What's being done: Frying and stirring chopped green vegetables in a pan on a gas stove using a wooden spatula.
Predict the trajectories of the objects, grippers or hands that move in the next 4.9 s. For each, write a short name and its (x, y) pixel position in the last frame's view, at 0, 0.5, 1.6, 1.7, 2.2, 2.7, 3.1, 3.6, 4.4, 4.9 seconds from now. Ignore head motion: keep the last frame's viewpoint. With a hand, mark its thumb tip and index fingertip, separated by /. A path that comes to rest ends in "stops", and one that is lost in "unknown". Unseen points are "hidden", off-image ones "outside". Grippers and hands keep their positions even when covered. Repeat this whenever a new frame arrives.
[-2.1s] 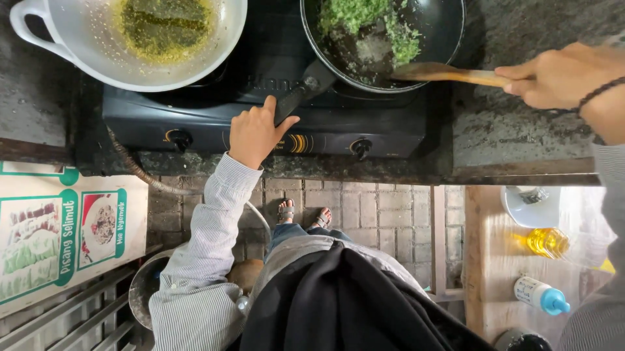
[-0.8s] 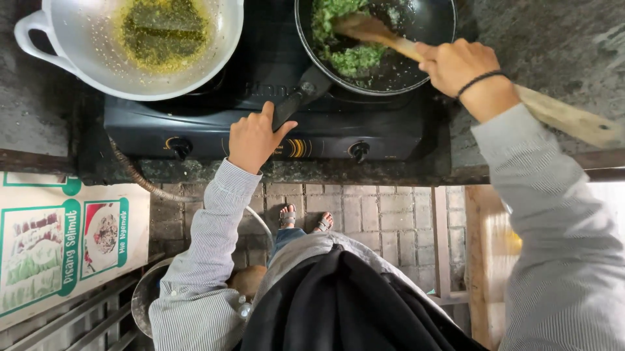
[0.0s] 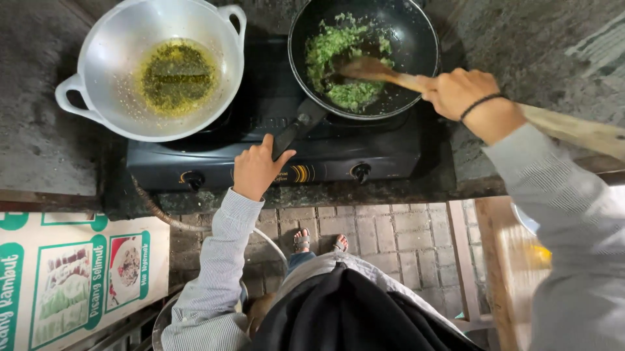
long wooden spatula: (474, 100) (456, 87) (470, 99) (472, 90) (468, 102) (464, 114) (461, 123) (459, 78) (486, 77) (481, 98)
chopped green vegetables: (344, 59) (347, 58) (343, 73) (347, 81) (404, 111) (404, 111) (361, 82) (338, 109) (340, 70) (338, 67)
left hand: (292, 152)/(266, 143) (292, 152)/(266, 147) (293, 153)/(266, 148) (293, 152)/(266, 147) (288, 140)/(259, 130) (325, 167)/(305, 131) (252, 193)/(258, 176) (297, 146)/(279, 122) (294, 141)/(283, 125) (302, 146)/(282, 121)
right hand: (429, 88)/(424, 81) (423, 85)/(412, 72) (464, 99)/(453, 86) (469, 93)/(463, 83) (586, 185)/(575, 165) unknown

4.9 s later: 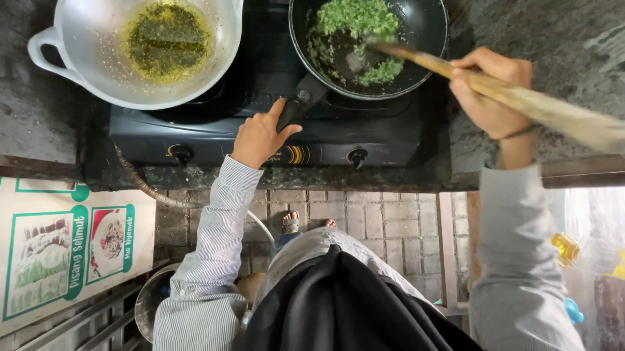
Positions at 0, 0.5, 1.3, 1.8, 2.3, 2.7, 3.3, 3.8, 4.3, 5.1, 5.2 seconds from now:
long wooden spatula: (493, 89) (425, 91) (413, 100) (474, 139) (483, 126) (471, 97) (436, 110) (473, 124) (484, 113) (471, 142) (468, 143)
chopped green vegetables: (357, 31) (358, 32) (344, 34) (339, 26) (348, 20) (343, 20) (352, 66) (348, 54) (343, 58) (361, 86) (362, 88)
left hand: (299, 127)/(280, 99) (298, 126)/(281, 99) (296, 127)/(282, 102) (296, 127)/(281, 102) (298, 127)/(282, 102) (298, 127)/(281, 102) (297, 127)/(280, 101) (297, 128)/(280, 102) (300, 129)/(283, 102) (356, 161)/(370, 174) (361, 158)/(371, 170)
right hand: (453, 72)/(449, 73) (413, 78)/(413, 71) (394, 88)/(391, 82) (435, 116)/(429, 108) (452, 104)/(449, 98) (429, 77)/(425, 74) (412, 88)/(411, 82) (443, 108)/(438, 100) (447, 88)/(445, 84) (447, 118)/(448, 111) (445, 121)/(447, 112)

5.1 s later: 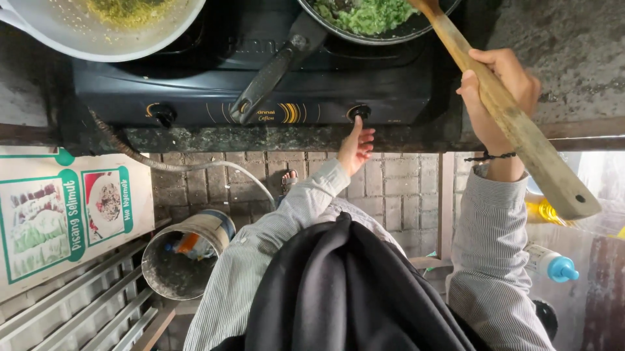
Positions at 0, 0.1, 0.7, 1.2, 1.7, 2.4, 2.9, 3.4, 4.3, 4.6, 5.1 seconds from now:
long wooden spatula: (496, 98) (491, 99) (478, 84) (473, 56) (430, 47) (454, 53) (472, 39) outside (543, 9) (555, 56) (560, 26)
chopped green vegetables: (371, 16) (371, 18) (372, 4) outside outside outside outside outside outside outside outside
left hand: (358, 118)/(372, 133) (363, 115)/(374, 128) (374, 127)/(380, 133) (285, 85)/(264, 62) (282, 89)/(264, 70) (285, 87)/(265, 77) stops
right hand: (470, 67)/(471, 58) (467, 72)/(470, 59) (454, 56)/(456, 42) (451, 39)/(450, 28) (412, 32)/(414, 17) (435, 41)/(435, 29) (450, 21)/(450, 10) outside outside (529, 38)/(520, 30) (511, 8)/(504, 2)

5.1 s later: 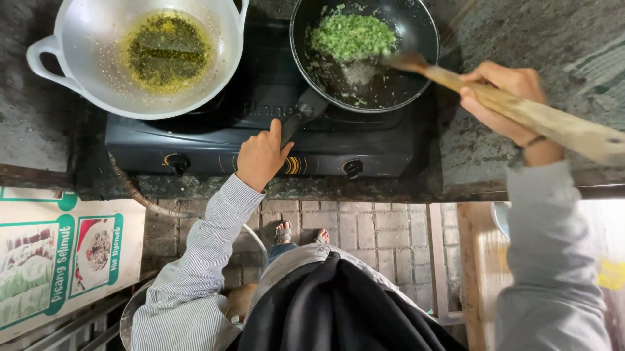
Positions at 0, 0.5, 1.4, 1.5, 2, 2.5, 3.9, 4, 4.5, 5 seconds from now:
long wooden spatula: (503, 103) (442, 76) (448, 115) (473, 112) (456, 111) (420, 108) (447, 131) (458, 118) (435, 104) (407, 106)
chopped green vegetables: (353, 36) (338, 37) (340, 49) (340, 49) (346, 58) (352, 57) (349, 49) (349, 51) (344, 60) (345, 60)
right hand: (466, 90)/(461, 86) (424, 69)/(421, 64) (417, 101)/(416, 92) (437, 102)/(432, 96) (421, 97)/(419, 92) (401, 99)/(403, 92) (424, 116)/(419, 105) (433, 105)/(430, 95) (415, 96)/(415, 89) (398, 101)/(398, 91)

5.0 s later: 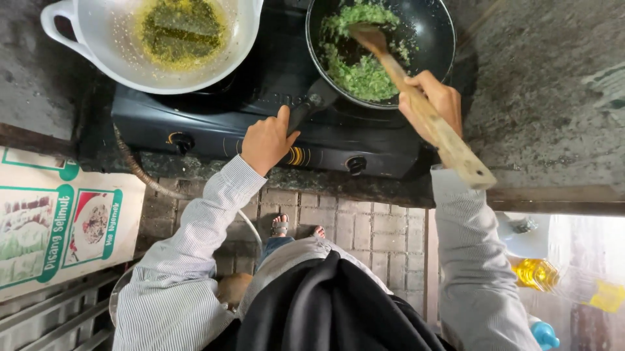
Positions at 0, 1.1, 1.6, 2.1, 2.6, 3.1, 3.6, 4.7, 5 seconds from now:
long wooden spatula: (420, 103) (450, 123) (490, 90) (467, 81) (452, 77) (449, 41) (467, 22) (496, 110) (456, 100)
chopped green vegetables: (361, 51) (363, 52) (364, 45) (357, 31) (360, 25) (367, 30) (368, 37) (369, 35) (355, 28)
right hand: (411, 98)/(412, 87) (431, 109)/(430, 100) (475, 84)/(467, 85) (439, 71)/(433, 70) (420, 61)/(414, 62) (405, 25)/(403, 44) (418, 19)/(418, 50) (478, 102)/(476, 95) (431, 87)/(426, 76)

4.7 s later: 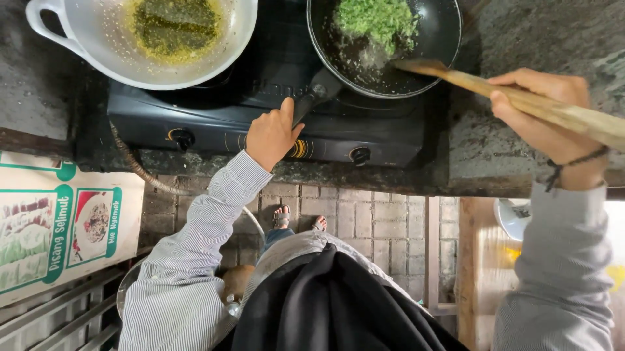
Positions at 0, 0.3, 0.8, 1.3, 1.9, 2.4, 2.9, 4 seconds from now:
long wooden spatula: (508, 98) (466, 88) (498, 99) (454, 105) (460, 127) (444, 121) (493, 126) (431, 93)
chopped green vegetables: (376, 21) (361, 15) (360, 34) (370, 44) (375, 46) (371, 32) (374, 29) (369, 37)
left hand: (301, 125)/(285, 115) (301, 125)/(285, 114) (302, 125)/(285, 113) (350, 159)/(334, 140) (368, 163)/(358, 170) (352, 168)/(342, 144) (301, 124)/(286, 113) (284, 127)/(288, 105)
right hand: (489, 90)/(486, 82) (441, 74)/(434, 63) (455, 82)/(450, 76) (440, 95)/(440, 80) (439, 112)/(446, 100) (421, 106)/(419, 90) (454, 109)/(448, 97) (408, 78)/(412, 70)

